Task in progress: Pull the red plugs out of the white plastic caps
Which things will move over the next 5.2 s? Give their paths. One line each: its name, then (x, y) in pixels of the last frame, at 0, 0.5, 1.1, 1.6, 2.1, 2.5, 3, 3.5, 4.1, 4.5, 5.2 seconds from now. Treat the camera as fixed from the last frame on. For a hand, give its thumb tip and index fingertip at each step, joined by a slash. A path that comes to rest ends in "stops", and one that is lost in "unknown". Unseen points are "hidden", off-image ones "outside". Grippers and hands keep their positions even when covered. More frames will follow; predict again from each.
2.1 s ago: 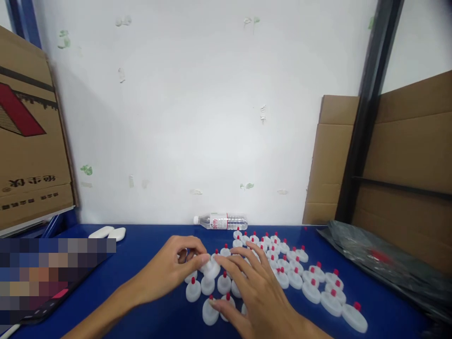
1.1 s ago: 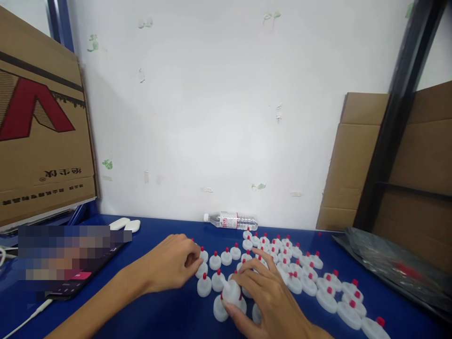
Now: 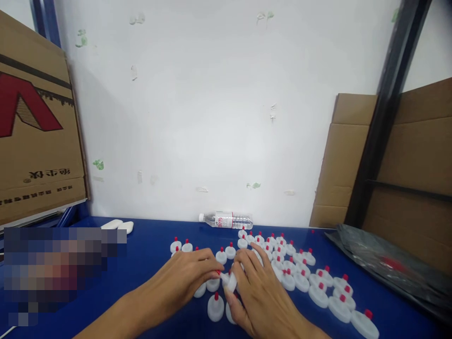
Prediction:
white plastic cap: (230, 282) (230, 292) (276, 273) (276, 273) (276, 273) (266, 277) (270, 285) (270, 294) stops
small red plug: (220, 274) (220, 284) hidden hidden hidden hidden hidden hidden hidden hidden hidden
white cap with red plug: (215, 308) (215, 308) (215, 308) (215, 308) (215, 308) (215, 308) (218, 321) stops
white cap with red plug: (235, 306) (235, 306) (235, 306) (235, 306) (235, 306) (235, 306) (239, 316) stops
white cap with red plug: hidden hidden (255, 313) (255, 313) (255, 313) (255, 313) (258, 317) (259, 322) stops
white cap with red plug: (199, 286) (199, 286) (199, 286) (199, 286) (199, 286) (198, 294) (198, 304) stops
white cap with red plug: (213, 281) (213, 281) (213, 281) (213, 281) (213, 281) (213, 287) (214, 297) stops
white cap with red plug: hidden hidden (229, 280) (229, 280) (229, 280) (227, 286) (232, 292) (234, 297) stops
white cap with red plug: hidden hidden (243, 284) (243, 284) (243, 284) (243, 289) (248, 295) (249, 299) stops
white cap with red plug: hidden hidden (287, 279) (287, 279) (287, 279) (276, 292) (276, 307) (275, 317) stops
white cap with red plug: (318, 296) (318, 296) (318, 296) (318, 296) (318, 296) (309, 311) (307, 320) (305, 327) stops
white cap with red plug: (339, 309) (339, 309) (339, 309) (339, 309) (339, 309) (332, 326) (332, 333) (329, 337) stops
white cap with red plug: (364, 324) (364, 324) (364, 324) (364, 324) (366, 326) outside outside outside outside stops
white cap with red plug: (196, 269) (196, 269) (196, 269) (196, 269) (196, 269) (203, 275) (204, 283) stops
left hand: (217, 272)/(227, 274) (217, 283)/(211, 305) (188, 235)/(189, 242) (168, 234)/(165, 242) (183, 228)/(191, 234) (203, 238)/(209, 233) (218, 248)/(221, 234) (220, 248)/(224, 235) (212, 242)/(219, 230) (193, 238)/(191, 227) (193, 243)/(190, 231)
right hand: (226, 288)/(228, 273) (221, 301)/(227, 279) (280, 220)/(269, 218) (307, 218)/(306, 222) (296, 217)/(283, 225) (279, 218)/(262, 222) (266, 224)/(253, 227) (262, 226)/(249, 231) (270, 222)/(265, 228) (270, 241)/(271, 237) (268, 244)/(270, 240)

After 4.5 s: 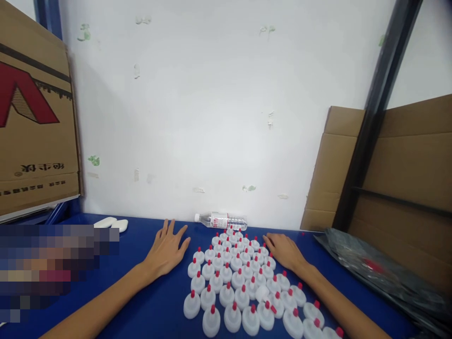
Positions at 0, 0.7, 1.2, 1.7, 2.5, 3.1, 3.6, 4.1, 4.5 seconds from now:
right hand: (263, 243)/(264, 239) (261, 246)/(263, 242) (263, 237)/(261, 230) (263, 236)/(260, 229) (269, 239)/(262, 238) stops

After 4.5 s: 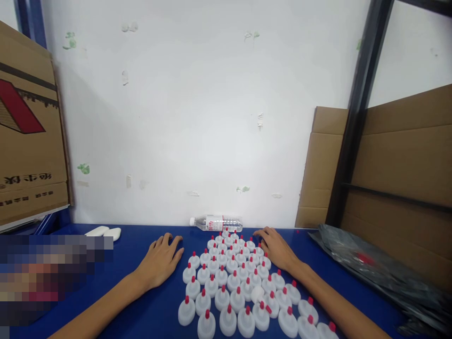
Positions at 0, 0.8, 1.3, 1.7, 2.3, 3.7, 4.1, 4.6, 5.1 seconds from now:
left hand: (180, 247)/(181, 240) (180, 246)/(177, 229) (181, 246)/(177, 230) (187, 240)/(183, 226) (223, 329)/(239, 310) (214, 336)/(243, 292) (219, 333)/(248, 305) (223, 336)/(244, 302) outside/(244, 301)
right hand: (264, 241)/(254, 236) (265, 240)/(254, 230) (264, 240)/(255, 236) (264, 241)/(255, 235) (263, 240)/(256, 236) (267, 222)/(262, 219) (250, 260)/(250, 257) (267, 306)/(252, 286) (260, 306)/(255, 289)

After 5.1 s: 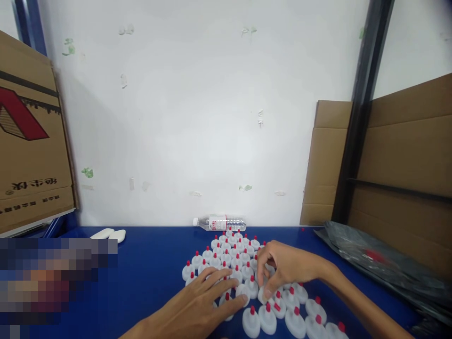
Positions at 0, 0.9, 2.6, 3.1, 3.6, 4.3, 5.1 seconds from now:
white plastic cap: (264, 296) (242, 303) (240, 298) (236, 288) (236, 289) hidden hidden
left hand: outside/(249, 302) (225, 311)/(251, 325) (196, 266)/(206, 268) (198, 271)/(201, 283) (195, 273)/(197, 283) (201, 296)/(198, 308) (207, 281)/(208, 291)
right hand: (266, 307)/(260, 289) (245, 330)/(246, 310) unknown

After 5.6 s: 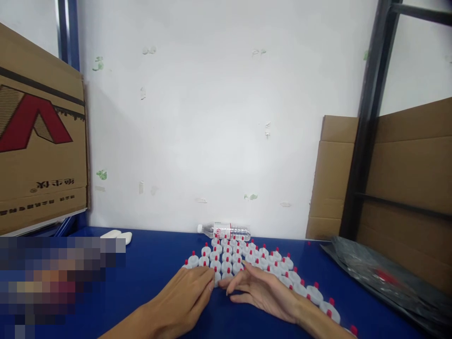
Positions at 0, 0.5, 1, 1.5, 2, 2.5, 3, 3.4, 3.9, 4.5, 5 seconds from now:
white plastic cap: hidden hidden (226, 285) (231, 303) (231, 322) (229, 325) (228, 325) (228, 327) (235, 298) hidden hidden
left hand: (211, 285)/(211, 296) (211, 293)/(217, 303) (222, 296)/(230, 295) (224, 300)/(225, 303) (216, 317)/(220, 323) (227, 313)/(216, 330) (231, 309)/(212, 332) (230, 306)/(212, 332) (223, 287)/(200, 308) (224, 290)/(204, 316) (217, 308)/(200, 320)
right hand: (248, 257)/(230, 293) (232, 298)/(221, 299) (217, 314)/(215, 292) (221, 318)/(220, 309) (225, 338)/(219, 321) outside/(217, 327) (218, 337)/(213, 333) outside/(213, 329) (230, 302)/(234, 313) (226, 314)/(233, 327) (228, 318)/(236, 330)

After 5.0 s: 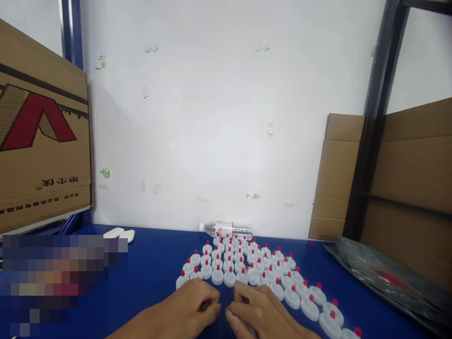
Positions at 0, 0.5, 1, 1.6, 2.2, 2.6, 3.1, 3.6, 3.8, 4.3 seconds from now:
white plastic cap: hidden (227, 327) (231, 331) (227, 333) (227, 335) (227, 336) (227, 337) outside outside outside
left hand: (219, 307)/(203, 318) (211, 323)/(201, 321) (209, 324)/(201, 320) (208, 325)/(201, 319) (209, 324)/(200, 317) (210, 326)/(202, 320) (212, 324)/(206, 322) stops
right hand: (231, 317)/(239, 329) (225, 329)/(232, 333) (224, 333)/(225, 331) (228, 329)/(232, 335) (229, 330)/(231, 337) (228, 330)/(230, 336) (227, 334)/(227, 337) (226, 335)/(227, 337) (225, 338)/(226, 336) outside

